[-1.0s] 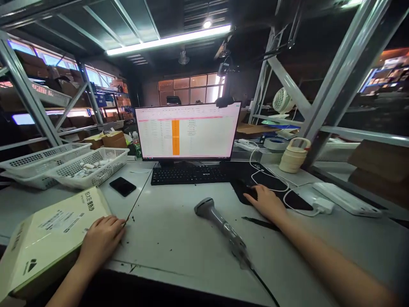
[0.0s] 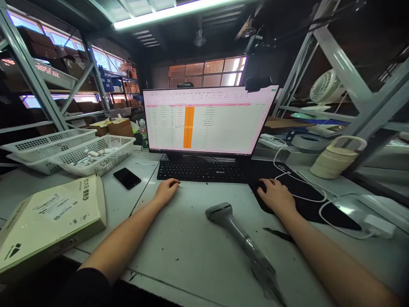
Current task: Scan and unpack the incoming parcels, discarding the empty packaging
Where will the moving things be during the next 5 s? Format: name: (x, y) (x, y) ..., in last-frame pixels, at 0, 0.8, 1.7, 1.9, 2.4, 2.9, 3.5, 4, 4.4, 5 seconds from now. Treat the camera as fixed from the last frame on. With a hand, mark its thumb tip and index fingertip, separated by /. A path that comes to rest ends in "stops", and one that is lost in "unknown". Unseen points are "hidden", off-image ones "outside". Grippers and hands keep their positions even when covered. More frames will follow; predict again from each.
left hand: (177, 185)/(181, 185) (178, 187)/(182, 187) (185, 188)/(185, 188) (184, 188)/(186, 188) (185, 188)/(186, 188) (184, 187)/(180, 181) (182, 184)/(176, 173) (181, 183)/(175, 170) (181, 183)/(174, 170) (180, 182)/(171, 166)

